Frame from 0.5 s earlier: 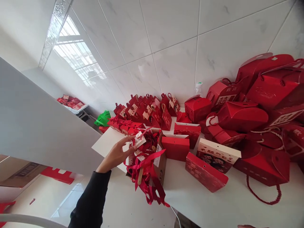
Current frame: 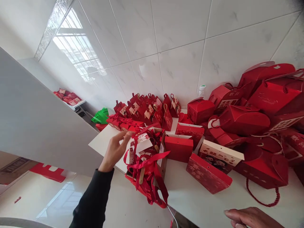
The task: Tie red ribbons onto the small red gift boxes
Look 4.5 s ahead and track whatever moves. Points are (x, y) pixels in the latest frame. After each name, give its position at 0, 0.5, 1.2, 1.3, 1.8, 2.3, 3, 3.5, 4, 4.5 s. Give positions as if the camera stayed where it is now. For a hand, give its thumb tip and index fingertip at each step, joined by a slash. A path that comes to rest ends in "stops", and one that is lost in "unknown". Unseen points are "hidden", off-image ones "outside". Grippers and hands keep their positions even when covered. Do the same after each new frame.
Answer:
white wedding card tag with cartoon couple: (143, 143) (143, 143) (140, 143) (144, 141) (145, 140) (161, 134) (178, 125) (155, 122) (155, 125) (152, 127)
red leather strap with gold stud: hidden hidden (210, 153) (191, 141) (153, 127) (181, 123) (200, 123) (167, 118) (164, 120) (160, 130)
left hand: (132, 132)/(136, 134) (143, 132)/(141, 134) (137, 144)/(134, 138) (139, 144)/(135, 136) (136, 152)/(136, 152) (130, 149)/(135, 154) (127, 152)/(124, 162) (129, 153)/(129, 162) (129, 153)/(129, 162) (127, 152)/(127, 152)

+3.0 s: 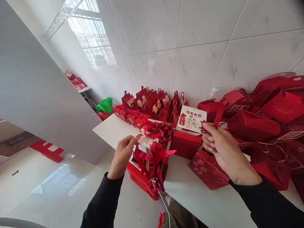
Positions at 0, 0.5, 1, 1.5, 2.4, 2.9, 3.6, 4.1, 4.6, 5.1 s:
small red floral gift box: (208, 170) (208, 170) (208, 170) (208, 170) (208, 170) (208, 170) (220, 175) (226, 177) (221, 177) (226, 184)
white wedding card tag with cartoon couple: (192, 120) (166, 115) (164, 118) (162, 119) (187, 194) (251, 204) (282, 195) (285, 190) (258, 188) (242, 178)
red leather strap with gold stud: (218, 119) (179, 113) (175, 115) (170, 123) (235, 226) outside outside outside outside outside
left hand: (139, 138)/(135, 147) (140, 139)/(138, 148) (140, 139)/(138, 148) (137, 139)/(135, 139) unknown
right hand: (199, 125)/(205, 130) (169, 118)/(172, 122) (168, 122)/(170, 123) (171, 121)/(168, 120) (207, 204)/(202, 194) (284, 214)/(278, 220) outside outside (294, 200)/(282, 197) (277, 182)/(265, 181)

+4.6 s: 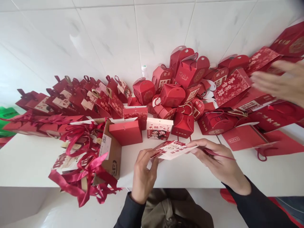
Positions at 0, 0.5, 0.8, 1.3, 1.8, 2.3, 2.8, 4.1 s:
small red floral gift box: (159, 151) (163, 155) (167, 156) (160, 159) (162, 154) (165, 155) (167, 160) (169, 166)
white wedding card tag with cartoon couple: (176, 149) (168, 146) (165, 150) (161, 153) (162, 151) (166, 152) (170, 158) (166, 158)
red leather strap with gold stud: (219, 155) (206, 148) (192, 144) (181, 146) (178, 143) (188, 128) (189, 139) (200, 150)
left hand: (156, 156)/(160, 154) (156, 155)/(158, 153) (155, 161)/(158, 158) (156, 172)/(149, 147) (154, 154)/(153, 150) (159, 154)/(160, 151) (171, 165)/(171, 162) (194, 185)/(196, 191)
right hand: (190, 148)/(187, 148) (180, 142)/(176, 143) (176, 144)/(174, 142) (174, 146)/(169, 146) (171, 145)/(166, 144) (184, 137)/(180, 135) (190, 146)/(182, 145) (188, 170)/(187, 172)

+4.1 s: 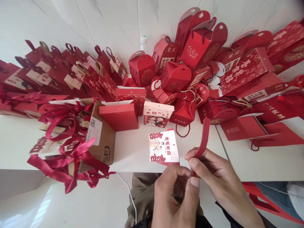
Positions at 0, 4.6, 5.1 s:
small red floral gift box: (166, 155) (166, 155) (173, 147)
red leather strap with gold stud: (204, 139) (205, 158) (202, 162)
left hand: (194, 176)/(193, 181) (24, 96)/(23, 85) (169, 141)/(170, 141)
right hand: (189, 160)/(186, 162) (185, 149)/(184, 145) (187, 147)/(185, 144)

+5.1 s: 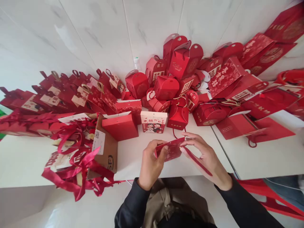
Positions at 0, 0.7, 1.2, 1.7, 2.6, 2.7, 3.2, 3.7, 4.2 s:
red leather strap with gold stud: (197, 161) (178, 169) (185, 175) (236, 186) (208, 153) (204, 152) (198, 157) (195, 156) (200, 158)
left hand: (166, 144)/(167, 145) (168, 146)/(170, 145) (168, 149)/(169, 143) (180, 170)/(185, 167) (182, 169)/(185, 173) (183, 168)/(185, 175) (185, 171)/(184, 174) (179, 173)/(181, 175) (183, 170)/(184, 174)
right hand: (183, 148)/(180, 146) (179, 146)/(175, 144) (183, 148)/(178, 146) (188, 169)/(187, 173) (190, 169)/(188, 173) (190, 171)/(188, 175) (191, 177)/(190, 178) (189, 171)/(186, 172) (190, 173)/(188, 176)

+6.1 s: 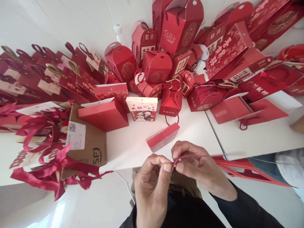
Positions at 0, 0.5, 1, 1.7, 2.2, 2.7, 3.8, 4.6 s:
small red floral gift box: (163, 137) (163, 137) (161, 138) (161, 138) (161, 139) (167, 139) (159, 145) (161, 146)
red leather strap with gold stud: (190, 156) (204, 150) (191, 148) (184, 157) (186, 151) (173, 122) (167, 139) (169, 149)
left hand: (169, 162)/(170, 168) (158, 140)/(157, 137) (154, 142)/(159, 139) (155, 142)/(164, 135) (163, 140)/(163, 138) (164, 145)/(165, 145) (164, 149)/(163, 147) (163, 149)/(162, 145)
right hand: (176, 166)/(175, 162) (175, 139)/(173, 139) (170, 141)/(166, 139) (169, 140)/(163, 140) (170, 138)/(165, 134) (180, 129)/(171, 118) (159, 136)/(159, 139) (166, 149)/(160, 142)

